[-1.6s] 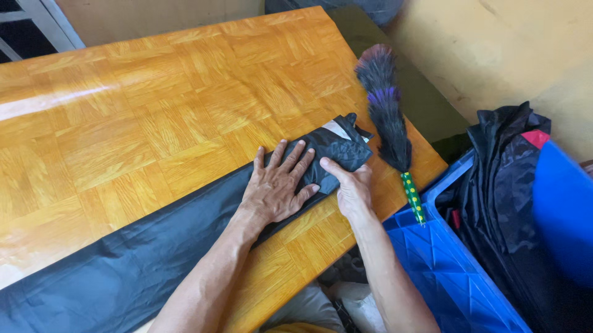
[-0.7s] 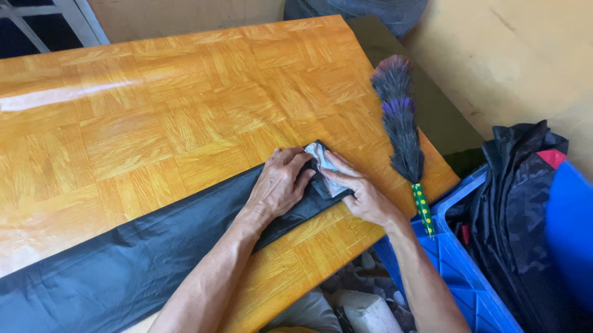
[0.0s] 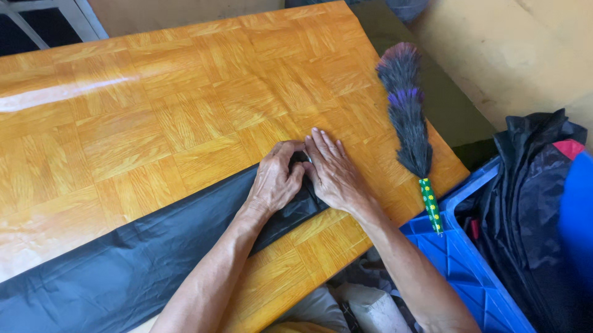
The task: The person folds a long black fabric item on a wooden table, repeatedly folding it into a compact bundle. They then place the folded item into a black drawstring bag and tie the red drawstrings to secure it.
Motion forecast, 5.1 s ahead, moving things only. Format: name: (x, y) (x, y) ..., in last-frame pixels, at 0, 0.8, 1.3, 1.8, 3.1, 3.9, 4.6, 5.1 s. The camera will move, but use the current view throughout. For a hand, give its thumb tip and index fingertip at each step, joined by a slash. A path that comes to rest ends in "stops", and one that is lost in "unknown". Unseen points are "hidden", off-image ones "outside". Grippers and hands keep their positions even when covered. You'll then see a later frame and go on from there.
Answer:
black fabric item with red trim: (153, 250) (150, 251) (124, 268) (139, 260) (129, 270) (105, 287) (74, 310) (81, 302)
left hand: (303, 164)/(307, 147) (332, 217)/(308, 127) (336, 222)/(287, 156) (309, 213)/(301, 163) (293, 198)/(281, 188) (267, 183)/(267, 182) (238, 186)/(230, 185) (242, 182)/(238, 181)
right hand: (306, 166)/(306, 140) (302, 162)/(303, 135) (298, 165)/(297, 139) (301, 166)/(306, 133) (334, 170)/(325, 147) (282, 202)/(291, 180) (262, 238)/(238, 204) (269, 227)/(235, 207)

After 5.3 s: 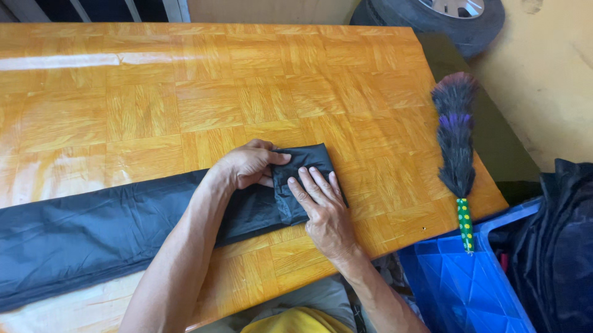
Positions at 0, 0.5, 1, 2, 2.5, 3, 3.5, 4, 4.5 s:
black fabric item with red trim: (162, 222) (156, 219) (159, 223) (180, 220) (174, 219) (173, 221) (166, 223) (165, 223) (152, 222)
left hand: (292, 159)/(287, 159) (279, 183)/(260, 151) (286, 206)/(287, 173) (297, 209)/(285, 171) (296, 209)/(281, 171) (295, 209)/(279, 171) (295, 206)/(282, 169) (286, 211)/(274, 168) (298, 210)/(271, 171)
right hand: (312, 210)/(289, 180) (320, 208)/(293, 172) (315, 221)/(285, 181) (293, 194)/(296, 158) (305, 136)/(298, 135) (294, 121)/(293, 137) (299, 156)/(303, 143) (283, 184)/(284, 153) (294, 179)/(294, 149)

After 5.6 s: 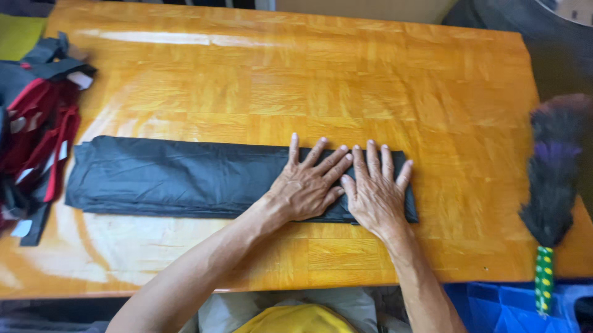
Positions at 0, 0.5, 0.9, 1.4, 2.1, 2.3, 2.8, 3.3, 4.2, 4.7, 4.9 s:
black fabric item with red trim: (232, 181) (223, 183) (231, 182) (213, 182) (192, 185) (196, 185) (189, 187) (245, 176) stops
left hand: (341, 191)/(351, 157) (341, 193)/(351, 163) (341, 192)/(342, 166) (330, 189)/(329, 172) (288, 168)/(281, 158) (287, 164)/(279, 155) (267, 187)/(261, 151) (325, 198)/(320, 157) (322, 197)/(327, 158) (325, 203)/(321, 155) (325, 203)/(322, 155)
right hand: (345, 181)/(357, 150) (352, 181)/(381, 144) (434, 175)/(414, 161) (332, 198)/(367, 166) (309, 202)/(320, 150) (297, 171)/(305, 138) (296, 177)/(302, 140) (327, 167)/(331, 138) (329, 170)/(351, 137) (321, 167)/(318, 141) (324, 169)/(321, 138)

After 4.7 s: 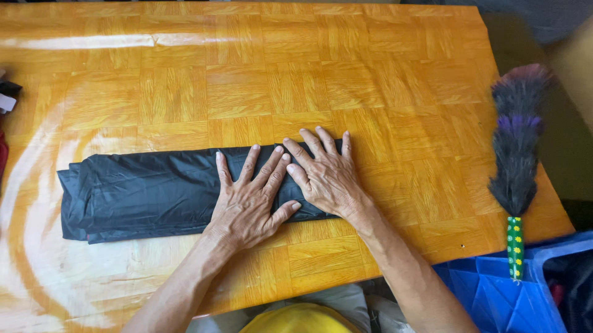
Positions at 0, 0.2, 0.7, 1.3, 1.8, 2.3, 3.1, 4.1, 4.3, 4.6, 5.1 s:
black fabric item with red trim: (204, 191) (205, 190) (204, 190) (203, 191) (208, 191) (209, 188) (206, 178) (196, 179) (204, 182) (238, 185) (253, 189)
left hand: (298, 206)/(288, 157) (298, 206)/(289, 156) (298, 207)/(283, 156) (286, 197)/(262, 156) (185, 248)/(172, 236) (188, 170)/(154, 179) (185, 180)/(171, 175) (182, 181)/(170, 174) (172, 187)/(164, 171) (176, 203)/(178, 153) (191, 208)/(227, 171)
right hand: (290, 168)/(283, 141) (293, 170)/(286, 138) (286, 168)/(275, 137) (287, 166)/(276, 142) (287, 162)/(276, 138) (287, 165)/(277, 138) (283, 168)/(270, 139) (203, 158)/(187, 151) (204, 158)/(189, 151) (218, 155)/(208, 145) (234, 121)/(222, 138)

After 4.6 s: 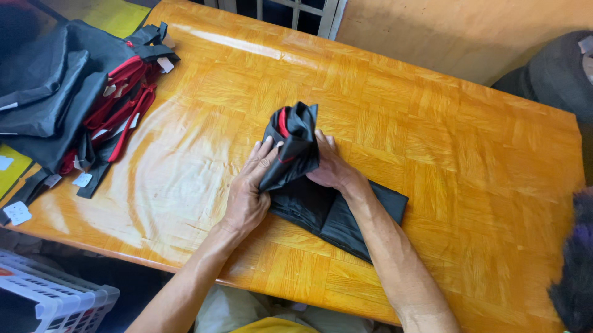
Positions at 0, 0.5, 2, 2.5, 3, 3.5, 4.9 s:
black fabric item with red trim: (308, 190) (321, 198) (330, 205) (330, 205) (328, 204) (329, 203) (340, 203)
left hand: (259, 184)/(282, 145) (264, 193)/(305, 174) (327, 223)/(343, 186) (324, 228)/(342, 197) (319, 239)/(346, 186) (343, 232)/(348, 177) (347, 211)/(354, 180)
right hand: (297, 160)/(292, 149) (331, 136)/(314, 147) (366, 177)/(371, 176) (349, 181)/(354, 169) (348, 180)/(352, 168) (349, 178)/(351, 162) (394, 199)/(418, 184)

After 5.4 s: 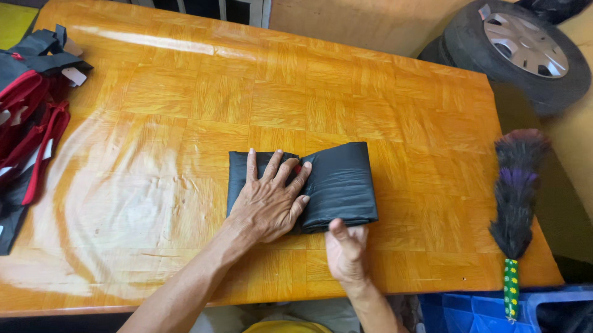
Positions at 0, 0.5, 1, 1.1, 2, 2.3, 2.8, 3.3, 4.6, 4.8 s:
left hand: (308, 198)/(309, 164) (300, 200)/(303, 164) (313, 204)/(322, 172) (316, 207)/(326, 175) (300, 196)/(299, 163) (298, 202)/(308, 154) (318, 216)/(305, 160) (298, 189)/(297, 160) (307, 199)/(312, 165) (306, 198)/(316, 165)
right hand: (332, 222)/(335, 206) (310, 212)/(316, 213) (314, 214)/(328, 193) (351, 216)/(376, 193) (306, 183)/(306, 155) (301, 170)/(296, 144) (302, 179)/(300, 146) (299, 179)/(292, 160) (305, 197)/(323, 161) (303, 199)/(324, 161)

